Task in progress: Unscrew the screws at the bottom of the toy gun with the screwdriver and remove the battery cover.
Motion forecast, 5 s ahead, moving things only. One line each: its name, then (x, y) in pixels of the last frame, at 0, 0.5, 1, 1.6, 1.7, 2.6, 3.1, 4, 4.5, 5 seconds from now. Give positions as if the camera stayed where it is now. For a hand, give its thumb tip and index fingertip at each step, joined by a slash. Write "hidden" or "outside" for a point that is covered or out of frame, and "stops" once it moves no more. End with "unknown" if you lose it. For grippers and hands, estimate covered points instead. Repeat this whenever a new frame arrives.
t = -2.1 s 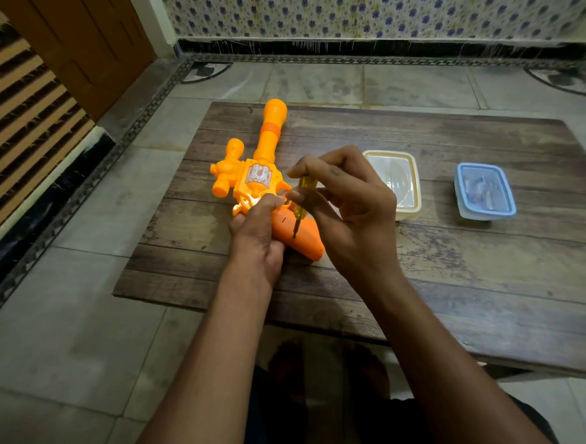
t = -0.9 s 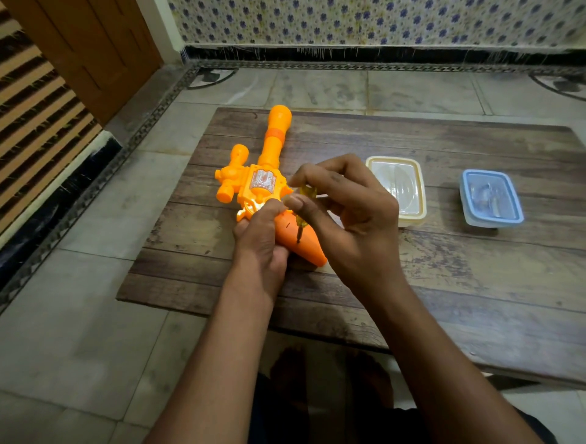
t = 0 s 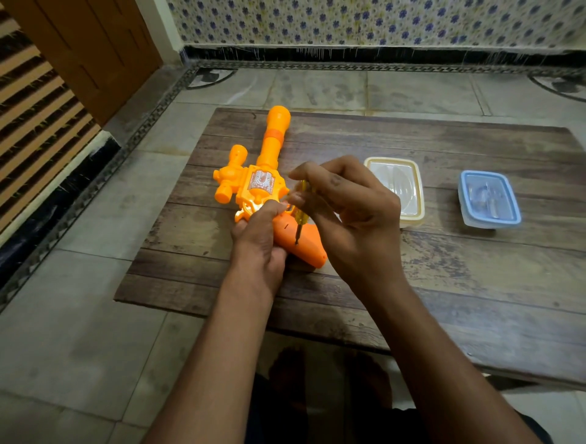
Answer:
yellow screwdriver: (302, 203) (305, 205) (308, 200) (306, 197) (306, 197) (308, 200) (305, 194) (312, 194) stops
right hand: (300, 193)/(297, 171) (313, 189)/(303, 169) (306, 188)/(304, 160) (299, 190)/(304, 158) (296, 192)/(303, 161) (315, 189)/(311, 149) (303, 196)/(300, 161) (304, 194)/(306, 148) (305, 197)/(309, 146) (310, 202)/(312, 144)

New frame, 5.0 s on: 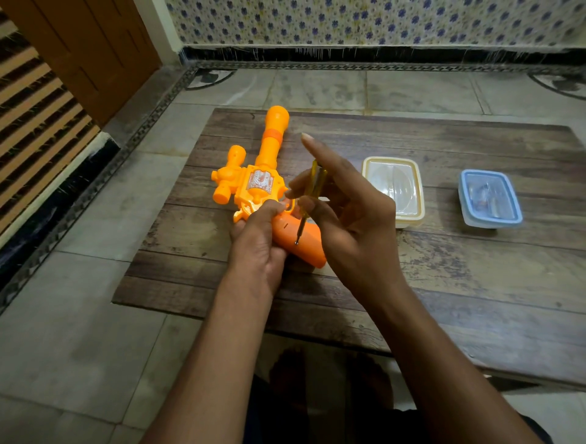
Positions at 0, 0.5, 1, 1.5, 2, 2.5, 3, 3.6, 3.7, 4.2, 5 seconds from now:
orange toy gun: (261, 186) (262, 186) (261, 186) (262, 186) (248, 191) (249, 190) (250, 189) (294, 165) (314, 164) (333, 168) (329, 165)
yellow screwdriver: (312, 192) (311, 193) (315, 191) (316, 187) (308, 176) (299, 178) (306, 179) hidden hidden hidden hidden
orange battery cover: (304, 241) (305, 241) (305, 241) (307, 240) (289, 246) (293, 241) (292, 239) hidden hidden hidden hidden
small metal screw: (297, 244) (296, 244) (296, 243) (297, 242) (279, 251) (283, 247) (283, 245) hidden hidden hidden hidden
left hand: (288, 202)/(273, 195) (292, 200)/(273, 195) (290, 201)/(273, 193) (292, 203)/(274, 195) (272, 210)/(261, 197) (272, 207)/(264, 195) (270, 205)/(261, 195) (318, 188)/(293, 169) (335, 197)/(295, 166) (344, 202)/(319, 170) (334, 195)/(308, 168)
right hand: (309, 202)/(311, 143) (305, 195)/(311, 147) (310, 195)/(313, 142) (317, 191)/(319, 144) (325, 182)/(304, 161) (321, 175)/(295, 176) (314, 185)/(296, 176) (311, 224)/(293, 224) (311, 237)/(295, 222) (317, 245)/(302, 223) (322, 242)/(301, 226)

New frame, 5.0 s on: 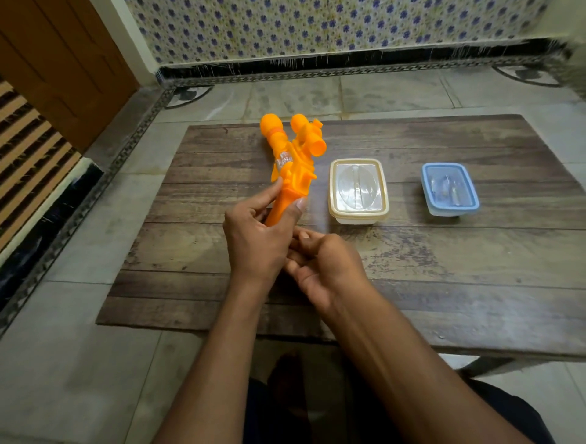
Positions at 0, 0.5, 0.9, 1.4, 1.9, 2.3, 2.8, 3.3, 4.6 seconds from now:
orange toy gun: (293, 172) (291, 170) (293, 171) (292, 170) (283, 168) (253, 172) (235, 179) (231, 183) (237, 184)
orange battery cover: hidden hidden hidden hidden hidden (273, 238) (265, 237) (265, 239) (258, 229)
left hand: (300, 199)/(275, 176) (297, 198)/(273, 177) (300, 198)/(273, 176) (299, 199)/(274, 176) (288, 194)/(267, 175) (256, 187)/(237, 178) (235, 191)/(232, 187) (228, 203)/(230, 198) (257, 209)/(252, 208)
right hand: (294, 245)/(275, 231) (290, 255)/(275, 228) (287, 253)/(276, 227) (288, 257)/(279, 232) (279, 246)/(281, 234) (303, 241)/(309, 231) (337, 272)/(345, 256) (319, 243)/(323, 239) (280, 251)/(283, 244)

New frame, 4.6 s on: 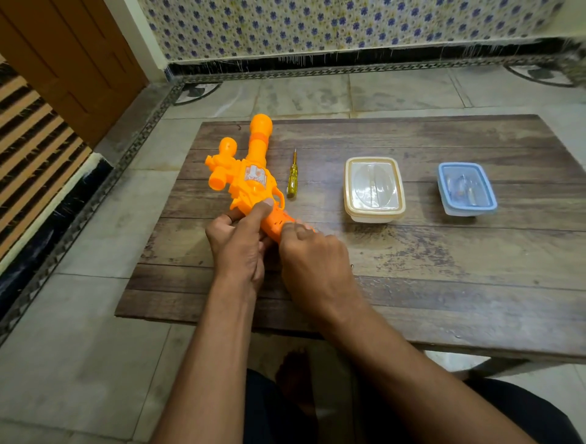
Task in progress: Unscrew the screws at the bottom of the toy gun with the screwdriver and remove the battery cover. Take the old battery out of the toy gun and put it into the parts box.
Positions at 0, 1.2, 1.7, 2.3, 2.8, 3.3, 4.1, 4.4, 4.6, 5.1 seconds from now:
orange toy gun: (255, 180) (256, 184) (255, 184) (247, 184) (229, 186) stops
yellow screwdriver: (293, 178) (293, 178) (293, 178) (293, 178) (293, 178) (284, 189) (292, 188) (287, 180) (278, 186) (277, 189)
orange battery cover: (283, 224) (390, 265) (382, 274) (375, 269) stops
AA battery: hidden (296, 226) (296, 227) (287, 226) (265, 232) (268, 232) stops
AA battery: hidden (293, 233) (293, 233) (284, 233) (260, 238) (264, 239) stops
left hand: (274, 205)/(269, 204) (274, 207)/(265, 201) (276, 205)/(265, 200) (265, 203)/(251, 198) (238, 200)/(227, 199) (240, 202)/(232, 202) (240, 204)/(231, 201) (244, 205)/(234, 203) stops
right hand: (297, 248)/(299, 241) (381, 256)/(386, 253) (375, 311)/(367, 260) (325, 234)/(329, 229) (300, 200)/(289, 193) (302, 197)/(296, 189) (290, 191)/(290, 173) (289, 175)/(299, 142) (276, 179)/(290, 152) (273, 180)/(291, 160)

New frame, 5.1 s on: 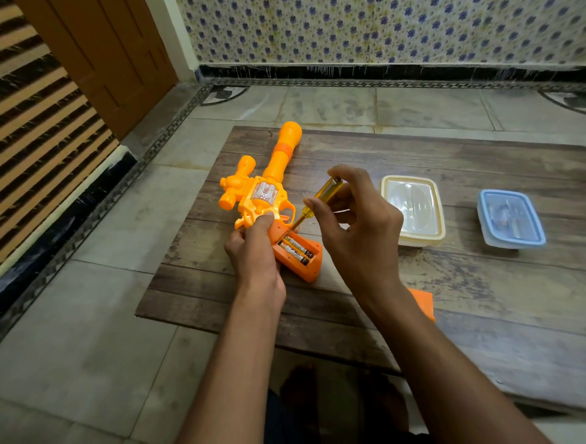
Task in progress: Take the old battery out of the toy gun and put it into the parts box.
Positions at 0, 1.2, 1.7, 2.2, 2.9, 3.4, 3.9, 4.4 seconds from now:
yellow screwdriver: (315, 203) (311, 199) (287, 177) (290, 171) (306, 224) (307, 185) (310, 180) (328, 207)
AA battery: (299, 247) (304, 245) (306, 245) (304, 239) hidden hidden (315, 207) (315, 207)
right hand: (313, 194)/(333, 175) (303, 196)/(315, 180) (280, 180)/(280, 152) (276, 171)/(284, 151) (295, 230)/(303, 224) (317, 193)/(315, 190) (312, 188)/(316, 188) (327, 212)/(329, 200)

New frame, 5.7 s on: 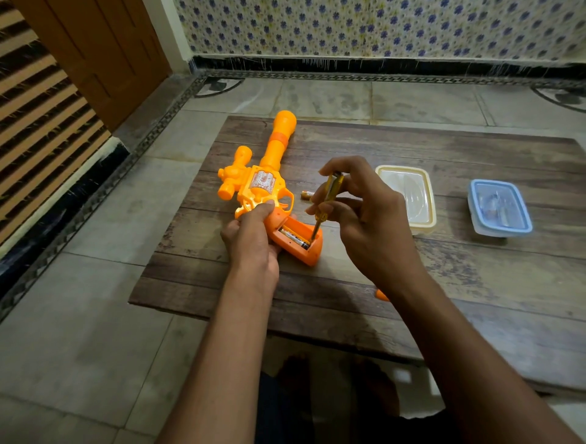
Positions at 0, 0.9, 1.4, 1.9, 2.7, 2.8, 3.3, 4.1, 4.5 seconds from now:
orange toy gun: (263, 186) (263, 187) (262, 186) (262, 183) (254, 178) (252, 178) (249, 177) (275, 162) (320, 156)
yellow screwdriver: (327, 201) (349, 189) (298, 233) (314, 196) (298, 173) (292, 175) (289, 170) (296, 164) hidden
AA battery: (295, 239) (302, 238) (305, 222) (308, 207) (308, 200) (308, 200) (308, 200) (308, 200) hidden
left hand: (277, 203)/(256, 205) (279, 206)/(261, 204) (276, 206)/(267, 201) (275, 201)/(264, 200) (262, 190)/(247, 198) (260, 189)/(247, 197) (260, 185)/(245, 193) (289, 184)/(268, 165) (328, 192)/(305, 168)
right hand: (338, 201)/(328, 174) (357, 191)/(365, 153) (300, 241)/(299, 228) (318, 208)/(317, 205) (319, 186)/(295, 168) (312, 179)/(292, 168) (298, 165)/(290, 170) (303, 207)/(294, 194) (318, 228)/(301, 207)

